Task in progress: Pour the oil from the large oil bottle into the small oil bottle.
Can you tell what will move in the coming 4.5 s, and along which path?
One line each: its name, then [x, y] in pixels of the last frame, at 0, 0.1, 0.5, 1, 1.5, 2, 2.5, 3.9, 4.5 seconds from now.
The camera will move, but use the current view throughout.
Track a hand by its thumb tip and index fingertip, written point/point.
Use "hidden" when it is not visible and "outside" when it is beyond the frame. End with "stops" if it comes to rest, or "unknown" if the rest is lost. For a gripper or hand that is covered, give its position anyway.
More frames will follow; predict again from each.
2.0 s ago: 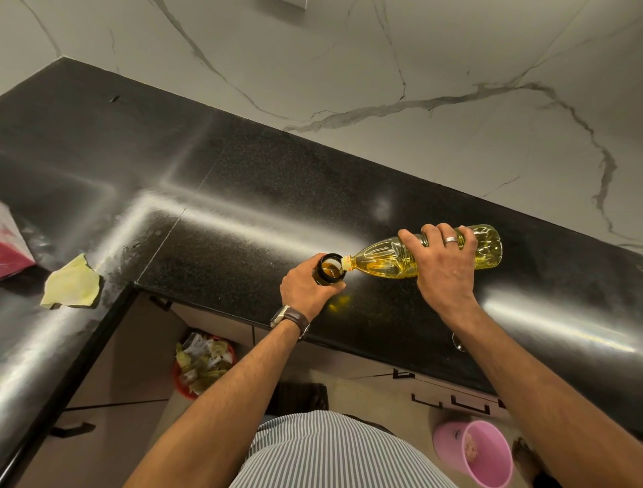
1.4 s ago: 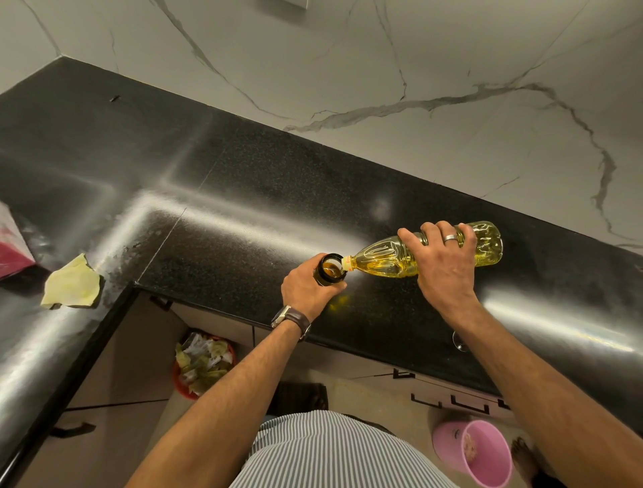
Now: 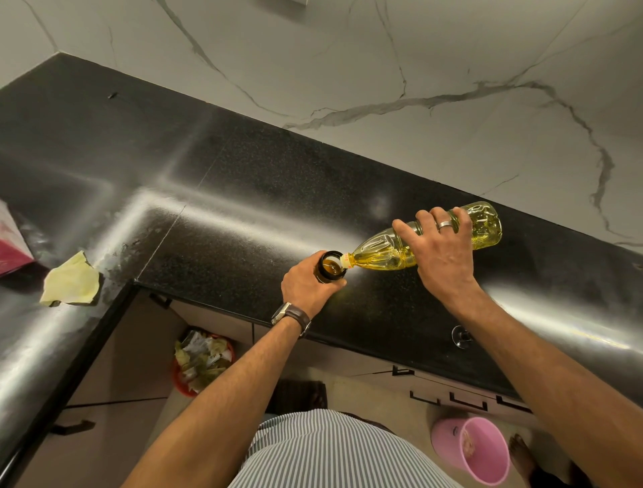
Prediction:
large clear plastic oil bottle: [422, 241] [422, 241] [422, 240] [422, 239] [422, 237] [420, 235] [420, 230] [419, 221] [420, 218]
right hand: [425, 258]/[407, 221] [424, 257]/[407, 221] [424, 257]/[406, 221] [424, 259]/[406, 221] [426, 261]/[406, 221] [425, 261]/[405, 220] [430, 257]/[403, 217] [427, 246]/[397, 209] [431, 243]/[399, 206]

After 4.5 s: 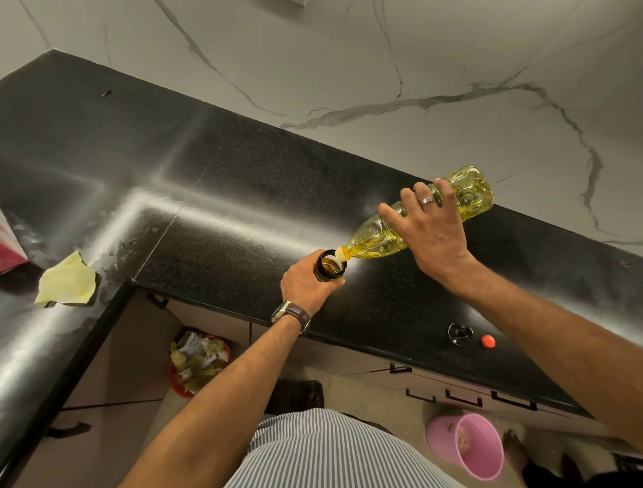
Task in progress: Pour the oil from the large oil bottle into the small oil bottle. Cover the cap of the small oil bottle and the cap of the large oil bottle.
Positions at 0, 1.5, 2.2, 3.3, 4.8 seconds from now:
large clear plastic oil bottle: [418, 216] [415, 270] [414, 265] [425, 272] [425, 272]
black bottle cap: [460, 334] [460, 334] [460, 334] [463, 329] [333, 257]
right hand: [428, 242]/[397, 205] [416, 290]/[406, 248] [391, 285]/[423, 253] [454, 326]/[470, 307] [327, 256]/[335, 249]

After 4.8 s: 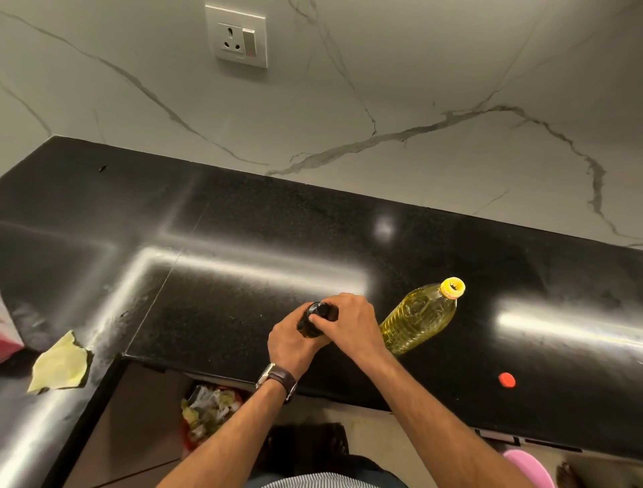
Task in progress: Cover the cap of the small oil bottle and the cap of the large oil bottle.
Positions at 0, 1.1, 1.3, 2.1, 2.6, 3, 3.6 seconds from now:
red bottle cap: [507, 380] [514, 379] [507, 378] [462, 283] stops
left hand: [335, 331]/[323, 307] [431, 366]/[389, 310] [458, 337]/[408, 279] [459, 320]/[430, 284] stops
right hand: [311, 313]/[320, 302] [494, 383]/[511, 373] [497, 376]/[507, 368] [457, 292]/[442, 273] [452, 294]/[440, 275] [454, 298]/[437, 270] [444, 293]/[435, 268]

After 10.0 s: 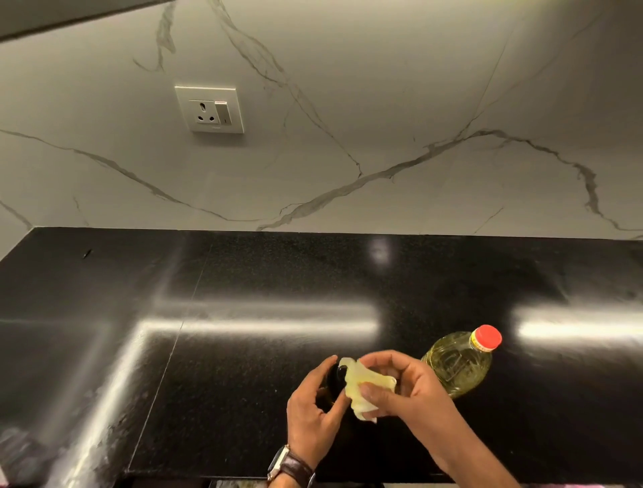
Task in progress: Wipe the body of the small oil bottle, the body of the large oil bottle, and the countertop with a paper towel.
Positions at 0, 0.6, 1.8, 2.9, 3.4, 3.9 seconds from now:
small dark oil bottle: [335, 385] [328, 400] [334, 400] [346, 392] stops
yellowish paper towel: [366, 388] [340, 382] [336, 378] [359, 358] [373, 376] [373, 388]
left hand: [353, 390]/[337, 357] [350, 390]/[347, 371] [356, 394]/[348, 371] [359, 395]/[348, 364] stops
right hand: [362, 393]/[357, 370] [338, 397]/[343, 362] [356, 396]/[350, 378] [367, 397]/[358, 357] [378, 422]/[370, 371] [379, 436]/[372, 382]

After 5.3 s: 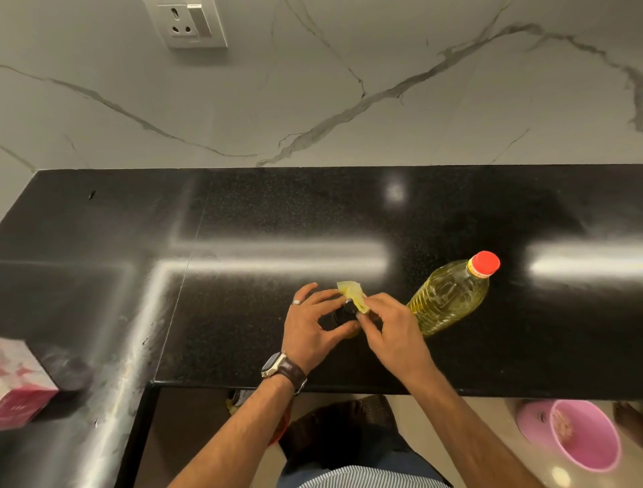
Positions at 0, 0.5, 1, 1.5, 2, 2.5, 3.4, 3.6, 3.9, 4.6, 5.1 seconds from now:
yellowish paper towel: [354, 294] [362, 307] [358, 302] [370, 291] [353, 294] [346, 290] [364, 304] [369, 307] [366, 321] [359, 328] [349, 297]
right hand: [360, 315]/[359, 304] [362, 338]/[364, 312] [356, 332]/[352, 284] [370, 303]/[375, 296] [359, 328]/[350, 289] [361, 305]/[342, 294] [379, 304]/[349, 303] [392, 300]/[356, 301] [390, 310]/[361, 308] [390, 299]/[359, 307] [371, 282]/[341, 295]

